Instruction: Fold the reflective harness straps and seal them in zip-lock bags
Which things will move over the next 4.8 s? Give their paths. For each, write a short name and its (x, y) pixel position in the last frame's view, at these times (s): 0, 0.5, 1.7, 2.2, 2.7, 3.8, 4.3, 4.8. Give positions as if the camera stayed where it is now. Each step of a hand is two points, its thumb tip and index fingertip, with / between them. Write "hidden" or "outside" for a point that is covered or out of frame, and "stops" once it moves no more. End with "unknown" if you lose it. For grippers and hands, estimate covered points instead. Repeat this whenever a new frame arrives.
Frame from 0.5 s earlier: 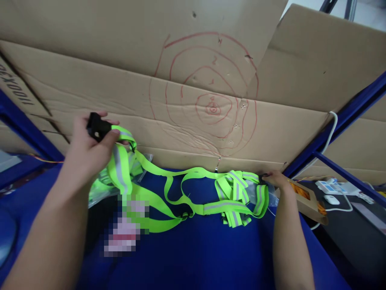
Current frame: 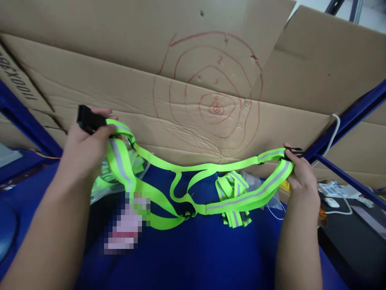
neon green reflective harness with black buckle: (184, 192) (194, 204) (198, 205) (197, 207) (193, 203) (207, 195) (210, 194) (207, 200)
left hand: (121, 130)/(114, 111) (186, 178)/(193, 164) (191, 181)/(196, 163) (190, 178)/(193, 159) (191, 175)/(195, 156) (206, 173)/(202, 164) (202, 180)/(203, 179) (205, 179)/(203, 186)
right hand: (285, 150)/(283, 145) (205, 178)/(197, 158) (205, 176)/(202, 158) (208, 175)/(205, 157) (199, 181)/(204, 150) (219, 164)/(223, 143) (228, 160)/(234, 144) (227, 165)/(225, 144)

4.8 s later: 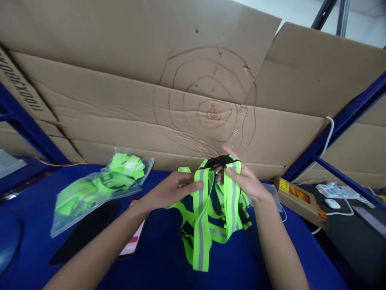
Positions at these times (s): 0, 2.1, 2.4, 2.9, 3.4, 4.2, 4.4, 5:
neon green reflective harness with black buckle: (206, 203) (196, 205) (198, 200) (195, 200) (193, 203) (193, 205) (194, 203) (198, 205)
left hand: (203, 183)/(202, 189) (205, 184)/(204, 166) (201, 173)/(198, 175) (199, 174)/(198, 164) (198, 180)/(192, 169) (184, 200)/(191, 168) (177, 194)/(196, 173) (200, 195)/(204, 182)
right hand: (225, 169)/(223, 148) (210, 169)/(213, 148) (209, 170)/(204, 160) (203, 177)/(198, 167) (191, 197)/(188, 181) (196, 194)/(197, 188) (204, 180)/(202, 181) (207, 178)/(206, 174)

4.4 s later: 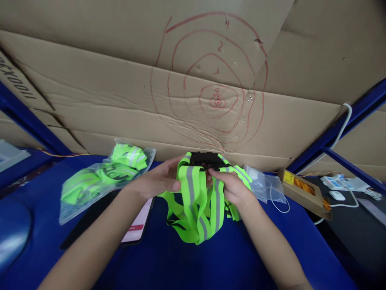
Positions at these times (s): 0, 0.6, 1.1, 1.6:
left hand: (180, 187)/(199, 164) (204, 187)/(208, 174) (211, 179)/(211, 166) (200, 176)/(204, 151)
right hand: (208, 172)/(206, 173) (211, 169)/(210, 166) (215, 171)/(213, 168) (220, 173)/(220, 152)

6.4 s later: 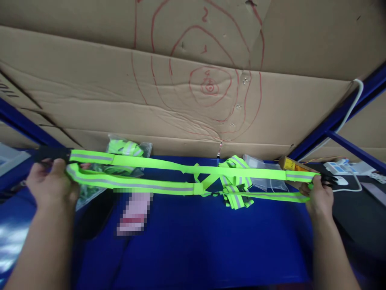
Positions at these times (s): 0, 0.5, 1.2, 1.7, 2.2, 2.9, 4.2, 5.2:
neon green reflective harness with black buckle: (196, 179) (196, 181) (203, 191) (203, 187) (205, 188) (202, 190) (200, 180) (198, 181)
left hand: (69, 163)/(53, 163) (78, 140)/(58, 137) (163, 144)/(168, 119) (191, 158)/(202, 136) (195, 159)/(205, 139) (197, 159)/(206, 142) (190, 152)/(183, 125) (197, 153)/(188, 131)
right hand: (313, 173)/(310, 174) (307, 158)/(310, 150) (272, 150)/(277, 121) (224, 149)/(226, 129) (226, 154)/(229, 136) (207, 154)/(213, 133) (208, 158)/(209, 128) (205, 161)/(201, 146)

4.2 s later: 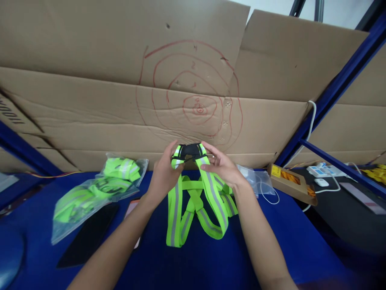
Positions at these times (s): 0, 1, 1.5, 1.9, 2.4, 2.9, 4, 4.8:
neon green reflective harness with black buckle: (194, 189) (193, 190) (193, 188) (189, 189) (193, 189) (192, 189) (192, 203) (192, 220)
left hand: (185, 164)/(178, 141) (191, 165)/(182, 146) (193, 162)/(186, 151) (187, 161)/(177, 141) (195, 169)/(181, 139) (197, 171)/(182, 140) (209, 191)/(214, 179) (208, 193)/(210, 181)
right hand: (200, 168)/(201, 143) (198, 171)/(194, 158) (198, 162)/(196, 160) (191, 163)/(188, 158) (193, 170)/(199, 157) (191, 168)/(191, 175) (192, 187)/(189, 173) (187, 187)/(202, 180)

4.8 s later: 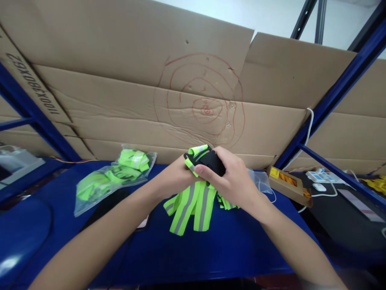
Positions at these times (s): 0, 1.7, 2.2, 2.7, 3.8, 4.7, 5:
neon green reflective harness with black buckle: (198, 193) (198, 236) (201, 239) (202, 236) (206, 228) (204, 224) (204, 225)
right hand: (196, 166)/(207, 166) (196, 181)/(198, 177) (198, 182)/(200, 180) (197, 183)/(200, 181) (197, 185)/(196, 180) (201, 181)/(193, 180) (202, 182)/(195, 181)

